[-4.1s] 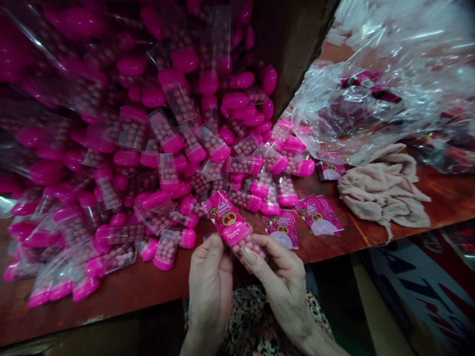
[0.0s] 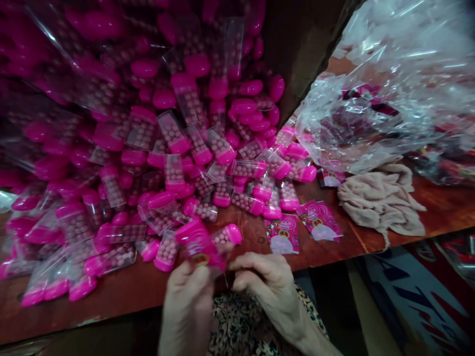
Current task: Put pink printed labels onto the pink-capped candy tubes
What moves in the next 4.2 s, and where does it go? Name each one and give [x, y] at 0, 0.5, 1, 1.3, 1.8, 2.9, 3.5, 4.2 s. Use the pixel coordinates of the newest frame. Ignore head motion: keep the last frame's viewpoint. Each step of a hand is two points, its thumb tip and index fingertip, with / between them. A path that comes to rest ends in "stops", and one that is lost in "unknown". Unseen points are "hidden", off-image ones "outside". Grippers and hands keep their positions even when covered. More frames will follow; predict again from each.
pink-capped candy tube: [226, 237] [226, 237] [226, 237] [226, 237] [226, 237] [226, 237] [226, 237] [236, 242]
pink printed label sleeve: [282, 234] [282, 234] [284, 238] [295, 249] [292, 251] [278, 258] [163, 267] [188, 257]
right hand: [232, 266]/[230, 278] [283, 237]/[278, 229] [294, 242]/[287, 234] [293, 263]/[287, 258] [284, 250]/[283, 254] [298, 264]/[271, 259] [253, 250]/[248, 237] [237, 249]/[234, 246]

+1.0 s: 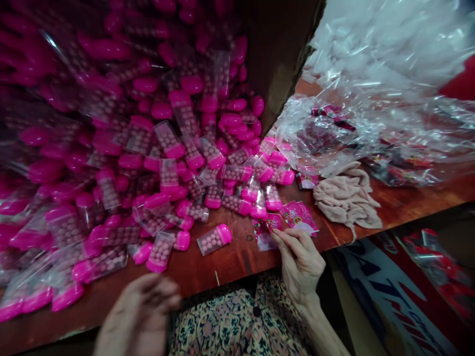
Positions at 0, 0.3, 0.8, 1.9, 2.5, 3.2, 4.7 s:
pink-capped candy tube: [214, 239] [214, 239] [214, 239] [214, 239] [214, 239] [228, 237] [229, 234]
pink printed label sleeve: [267, 230] [275, 236] [272, 238] [261, 244] [159, 261] [183, 249] [208, 251]
left hand: [171, 273]/[181, 268] [257, 234]/[267, 238] [264, 229]/[260, 228] [252, 243]/[238, 224] [156, 252]/[151, 248] [179, 237]/[169, 232] [215, 239]/[208, 239]
right hand: [278, 237]/[271, 230] [277, 254]/[270, 248] [268, 243]/[269, 247] [278, 249]/[257, 251] [242, 243]/[237, 233] [228, 245]/[225, 243] [223, 253]/[226, 248]

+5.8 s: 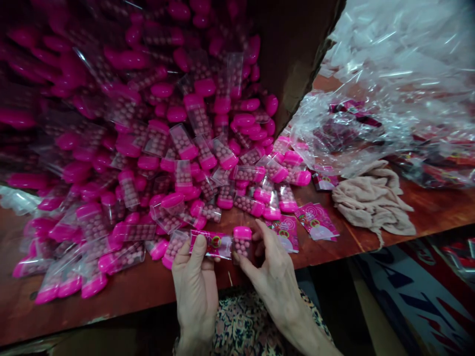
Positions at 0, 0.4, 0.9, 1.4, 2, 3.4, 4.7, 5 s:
pink-capped candy tube: [242, 243] [248, 241] [249, 247] [247, 251] [251, 239] [252, 239] [256, 256] [254, 259]
pink printed label sleeve: [212, 245] [211, 240] [212, 240] [214, 242] [219, 245] [217, 246] [221, 243] [223, 244]
left hand: [205, 231]/[200, 236] [204, 230]/[201, 233] [207, 230]/[202, 234] [211, 230]/[206, 234] [212, 231]/[206, 232] [207, 233]/[207, 240] [211, 230]/[209, 234] [212, 230]/[210, 234]
right hand: [243, 246]/[252, 220] [247, 248]/[248, 237] [247, 255]/[249, 240] [246, 260]/[247, 244] [253, 246]/[251, 230] [251, 238]/[251, 226] [254, 259]/[258, 241] [252, 265]/[252, 246]

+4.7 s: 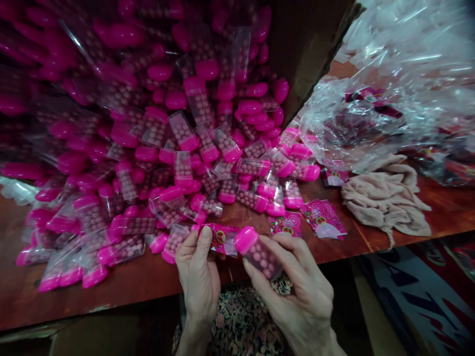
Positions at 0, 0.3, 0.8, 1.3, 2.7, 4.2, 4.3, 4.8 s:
pink-capped candy tube: [258, 254] [256, 257] [255, 252] [260, 247] [254, 245] [237, 243] [240, 244] [237, 247]
pink printed label sleeve: [221, 239] [223, 241] [222, 232] [226, 224] [232, 218] [218, 219] [220, 217] [217, 222]
left hand: [211, 226]/[209, 230] [212, 226]/[211, 230] [228, 226]/[212, 215] [241, 227]/[234, 225] [241, 228]/[242, 221] [229, 225]/[232, 226] [230, 225]/[234, 227] [234, 230]/[237, 233]
right hand: [256, 257]/[261, 239] [253, 263]/[254, 244] [256, 256]/[256, 240] [257, 251]/[258, 233] [254, 247]/[255, 230] [243, 260]/[241, 238] [243, 261]/[244, 236] [240, 265]/[241, 241]

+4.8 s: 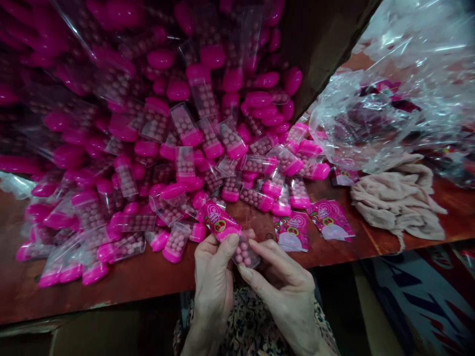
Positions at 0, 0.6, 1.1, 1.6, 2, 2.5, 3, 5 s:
pink-capped candy tube: [241, 248] [234, 250] [234, 242] [245, 240] [250, 241] [246, 243] [247, 248] hidden
pink printed label sleeve: [220, 222] [215, 224] [220, 218] [238, 225] [245, 231] [239, 235] [239, 240] hidden
left hand: [238, 231]/[241, 233] [235, 228]/[238, 230] [220, 222]/[238, 224] [241, 229]/[246, 241] [254, 238]/[259, 246] [245, 236]/[242, 227] [242, 237]/[245, 237] unknown
right hand: [243, 266]/[246, 242] [238, 267]/[232, 249] [241, 262]/[243, 239] [244, 258]/[257, 226] [251, 258]/[258, 231] [251, 258]/[253, 232] [256, 258]/[253, 235] [379, 221]/[394, 204]

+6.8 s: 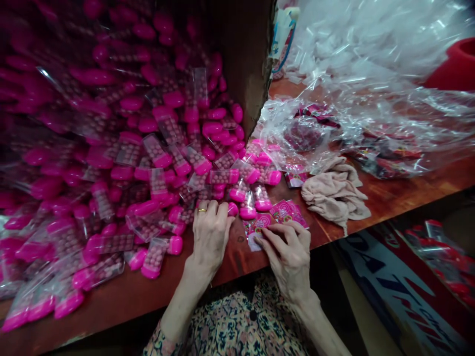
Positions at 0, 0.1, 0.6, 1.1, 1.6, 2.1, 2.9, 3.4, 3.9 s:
pink-capped candy tube: [225, 210] [221, 217] [218, 223] stops
pink printed label sleeve: [258, 231] [256, 231] [256, 232] [247, 237] [239, 241] [232, 243] [230, 246] [226, 248] [224, 246]
left hand: [228, 215]/[229, 210] [224, 218]/[222, 213] [229, 231]/[231, 226] [243, 230]/[245, 227] [233, 235]/[234, 228] [229, 236]/[229, 236] [228, 239]/[224, 237] [228, 239]/[222, 243] [219, 238]/[219, 235]
right hand: [261, 234]/[259, 229] [262, 233]/[260, 229] [264, 231]/[258, 232] [253, 251]/[253, 236] [242, 247]/[240, 258] [236, 249]/[235, 264] [232, 249]/[240, 272] [230, 252]/[234, 274] [230, 249]/[221, 251]

